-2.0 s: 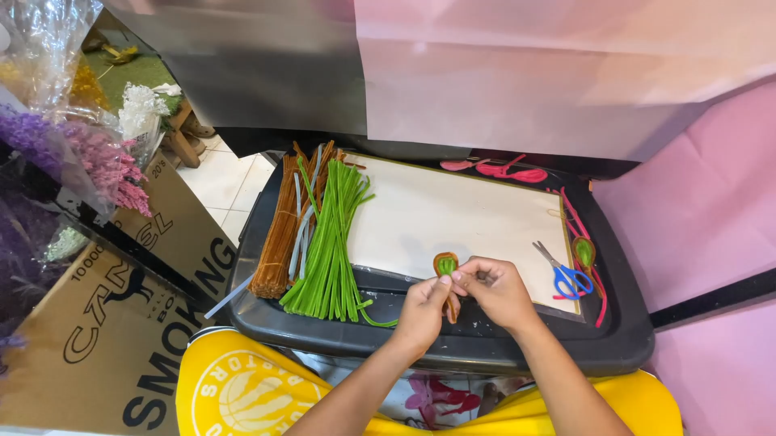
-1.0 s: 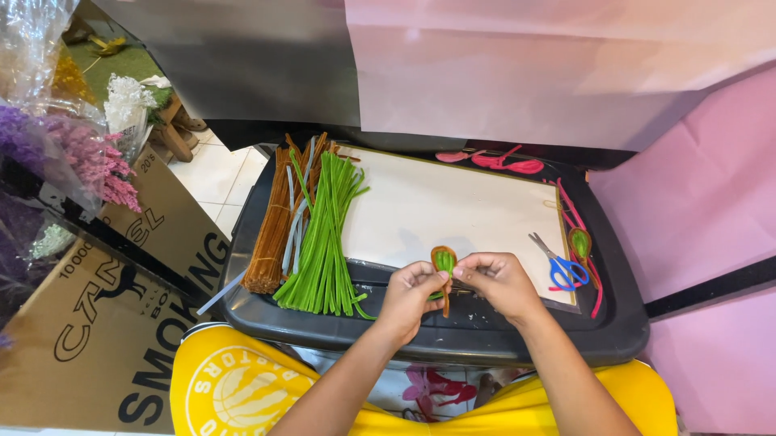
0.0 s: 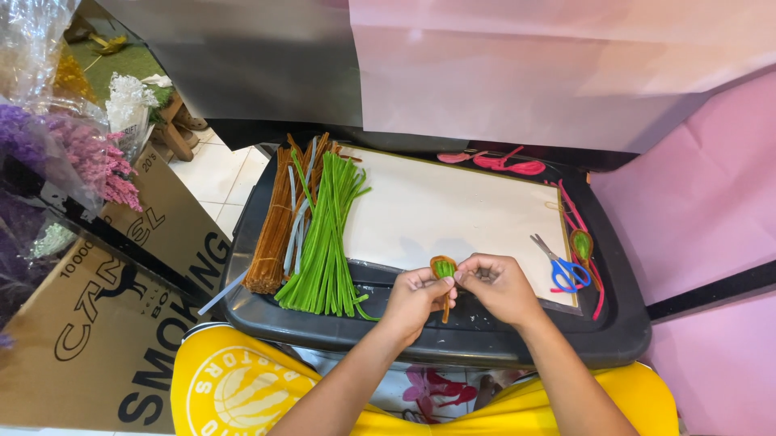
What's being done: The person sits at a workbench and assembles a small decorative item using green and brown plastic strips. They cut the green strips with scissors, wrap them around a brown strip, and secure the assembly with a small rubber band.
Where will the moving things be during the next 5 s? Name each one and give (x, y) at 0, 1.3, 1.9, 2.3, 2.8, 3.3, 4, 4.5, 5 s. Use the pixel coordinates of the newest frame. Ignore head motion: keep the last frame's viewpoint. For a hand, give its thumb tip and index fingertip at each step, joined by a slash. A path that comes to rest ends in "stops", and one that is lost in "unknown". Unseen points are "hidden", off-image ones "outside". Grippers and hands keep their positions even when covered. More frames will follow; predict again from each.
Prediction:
green and brown pipe-cleaner leaf: (444, 270) (457, 277) (587, 245) (603, 248) (597, 248) stops
green pipe cleaner: hidden hidden hidden hidden (322, 234) (393, 253) (395, 250) (439, 232) (437, 227)
left hand: (454, 278)/(456, 281) (455, 290)/(455, 306) (396, 248)/(398, 253) (344, 243)/(333, 228) (326, 236)/(322, 223) (401, 255)/(396, 252) (389, 213)/(396, 224) (326, 149)/(338, 148) (312, 110)/(325, 108)
right hand: (456, 279)/(450, 274) (458, 267)/(447, 262) (598, 250)/(595, 246) (603, 242)/(603, 229) (591, 243)/(585, 236) (455, 290)/(456, 256) (436, 320)/(466, 333) (484, 283)/(487, 282) (481, 286)/(486, 287)

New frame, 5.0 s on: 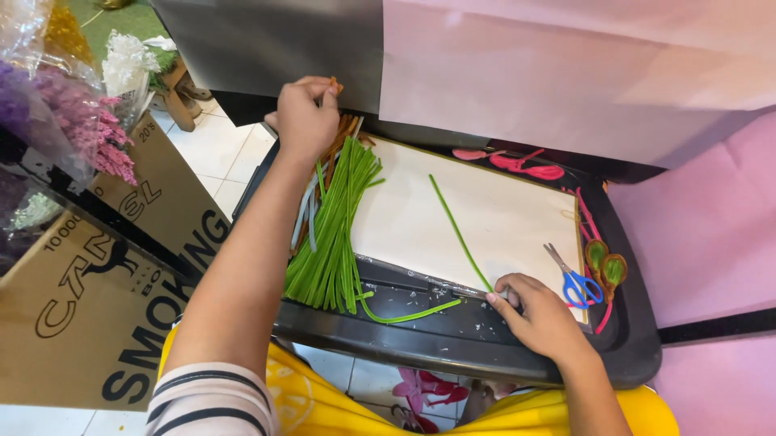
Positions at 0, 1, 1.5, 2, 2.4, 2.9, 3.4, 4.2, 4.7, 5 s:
brown pipe cleaner: (335, 87) (351, 124) (400, 67) (567, 263) (574, 274) stops
green pipe cleaner: (461, 239) (440, 252) (440, 252) (440, 252) (459, 266) (454, 349) (489, 379) (487, 329) (468, 375) (428, 317)
left hand: (329, 94)/(343, 93) (368, 128)/(378, 128) (320, 191)/(308, 164) (400, 261)/(400, 264) (437, 268)/(443, 277) (426, 262)/(444, 269) (456, 289)/(479, 281) (467, 301)/(481, 320) (458, 281)/(475, 278) (396, 245)/(416, 256)
right hand: (492, 297)/(497, 298) (356, 133)/(347, 146) (464, 45)/(451, 53) (575, 198)/(592, 196) (477, 280)/(481, 287) (511, 382)/(480, 318) (486, 275)/(469, 272) (468, 278)/(451, 281) (457, 285)/(440, 307) (449, 324)/(449, 356)

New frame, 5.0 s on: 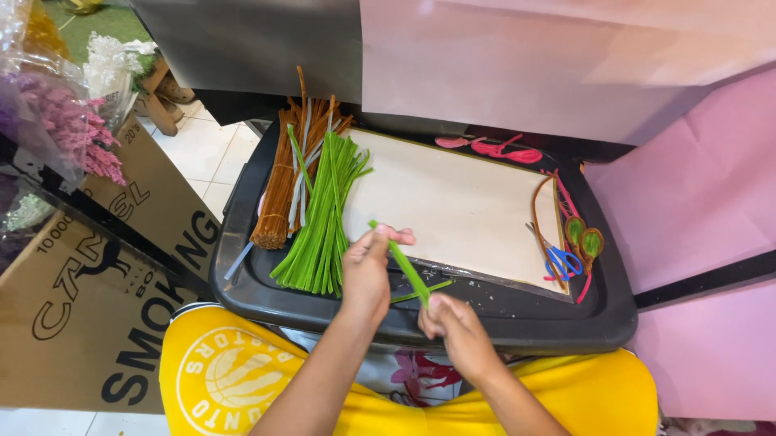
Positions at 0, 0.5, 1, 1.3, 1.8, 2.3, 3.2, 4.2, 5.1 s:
blue-handled scissors: (555, 256) (552, 252) (573, 239) (573, 245) (560, 266) (456, 309) (416, 321) (415, 321) (475, 278)
green pipe cleaner: (406, 266) (389, 265) (391, 276) (384, 274) (388, 272) (376, 272) (376, 272) (370, 269) (371, 262)
left hand: (381, 227)/(401, 236) (367, 228)/(383, 241) (372, 228)/(385, 243) (367, 223)/(379, 237) (369, 221)/(379, 235) (353, 222)/(362, 233) (356, 223)/(365, 235) (344, 223)/(355, 234) (359, 226)/(384, 224)
right hand: (436, 298)/(437, 328) (560, 261)/(572, 256) (582, 253)/(585, 249) (559, 267)/(590, 269) (589, 268)/(555, 310) (479, 330)/(463, 341) (424, 342)/(431, 350) (422, 340)/(434, 349) (483, 302)/(486, 289)

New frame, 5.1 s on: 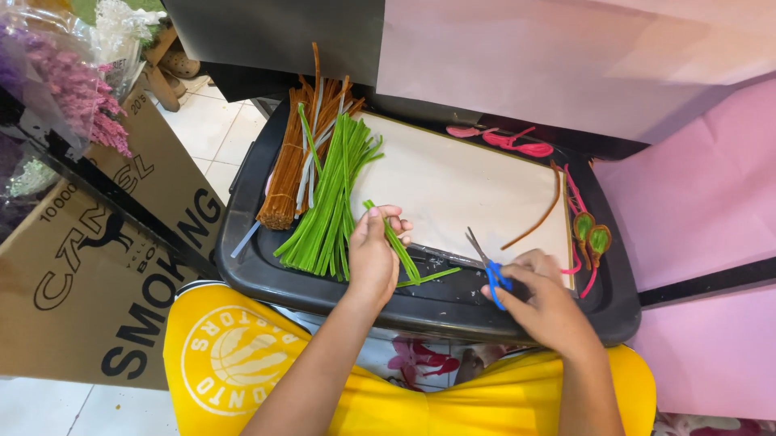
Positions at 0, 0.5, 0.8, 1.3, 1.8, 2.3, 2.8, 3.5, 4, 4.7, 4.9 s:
blue-handled scissors: (491, 269) (507, 281) (513, 277) stops
brown pipe cleaner: (547, 214) (547, 214) (547, 214) (547, 214) (518, 230) (488, 213) (470, 199) (475, 206) stops
green pipe cleaner: (396, 246) (430, 277) (450, 255) (426, 246) (423, 259) (438, 248) (400, 232) (340, 264) (365, 295) (389, 323) (402, 304)
short green pipe cleaner piece: hidden hidden hidden hidden hidden hidden (406, 266) (464, 246) stops
bent green pipe cleaner: (429, 277) (429, 277) (429, 277) (429, 277) (429, 277) (429, 277) (429, 277) (404, 288) (417, 297) (505, 272) (486, 269)
left hand: (371, 212)/(396, 211) (445, 249)/(450, 236) (438, 236)/(440, 233) (393, 220)/(401, 216) (407, 224)/(413, 221) (401, 225)/(408, 226) (369, 210)/(376, 211) (340, 205)/(354, 200) (407, 232)/(423, 251) (439, 266)/(459, 253) (450, 281)/(464, 282)
right hand: (492, 294)/(495, 281) (517, 296)/(507, 285) (450, 293)/(446, 286) (479, 285)/(481, 312) (511, 232)/(510, 229) (480, 261)/(472, 257) (442, 269)/(438, 266) (437, 290)/(429, 282) (484, 315)/(482, 318) (502, 295)/(488, 277) (516, 259)/(508, 248)

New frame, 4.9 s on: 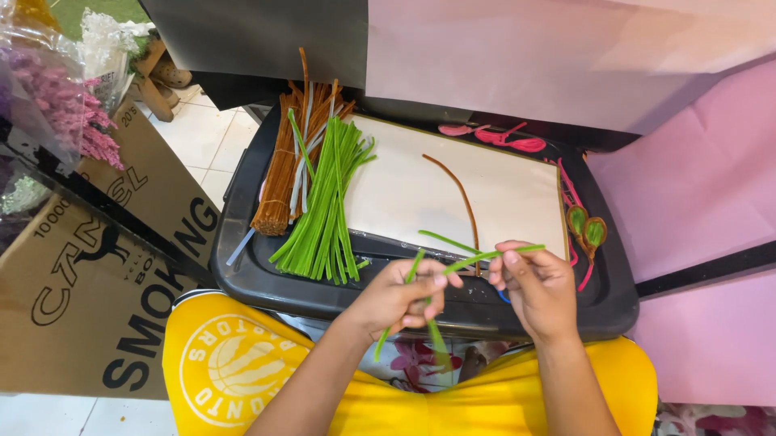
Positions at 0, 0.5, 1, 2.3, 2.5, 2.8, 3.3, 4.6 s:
green pipe cleaner: (398, 305) (399, 299) (404, 301) (393, 298) (398, 302) (394, 303) (393, 304) (350, 270)
bent green pipe cleaner: (455, 266) (425, 288) (418, 298) (453, 303) (457, 314) (473, 320) (482, 328) (417, 276)
left hand: (444, 279)/(459, 280) (418, 256)/(418, 268) (425, 253)/(431, 270) (450, 293)/(458, 268) (453, 293)/(458, 273) (455, 296)/(459, 277) (458, 312)/(453, 301) (391, 237)/(390, 235)
right hand: (509, 256)/(501, 245) (443, 298)/(438, 290) (421, 322)/(409, 316) (465, 286)/(455, 285) (461, 292)/(455, 297) (461, 292)/(457, 300) (457, 307)/(458, 319) (440, 310)/(454, 332)

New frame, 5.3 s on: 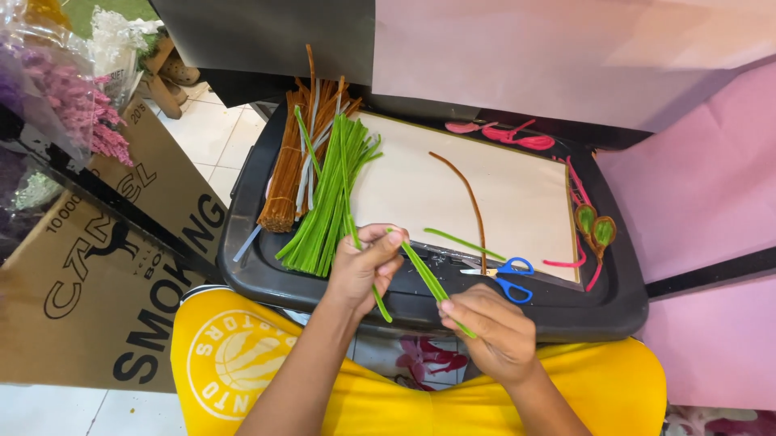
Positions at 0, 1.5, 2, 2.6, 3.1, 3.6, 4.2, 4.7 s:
green pipe cleaner: (367, 274) (389, 286) (413, 300) (416, 304) (441, 338) (433, 331) (424, 305) (442, 287)
bent green pipe cleaner: (428, 279) (422, 286) (451, 288) (459, 295) (469, 291) (464, 288) (445, 297) hidden
left hand: (401, 238)/(401, 234) (426, 251)/(432, 248) (449, 279)/(461, 275) (457, 281)/(466, 292) (469, 292)/(457, 323) (452, 272)/(476, 301) (411, 249)/(448, 258) (431, 250)/(432, 236)
right hand: (442, 319)/(444, 306) (441, 311)/(434, 305) (453, 266)/(451, 263) (462, 270)/(468, 267) (470, 278)/(503, 275) (479, 262)/(469, 273) (433, 317)/(423, 309) (444, 312)/(430, 299)

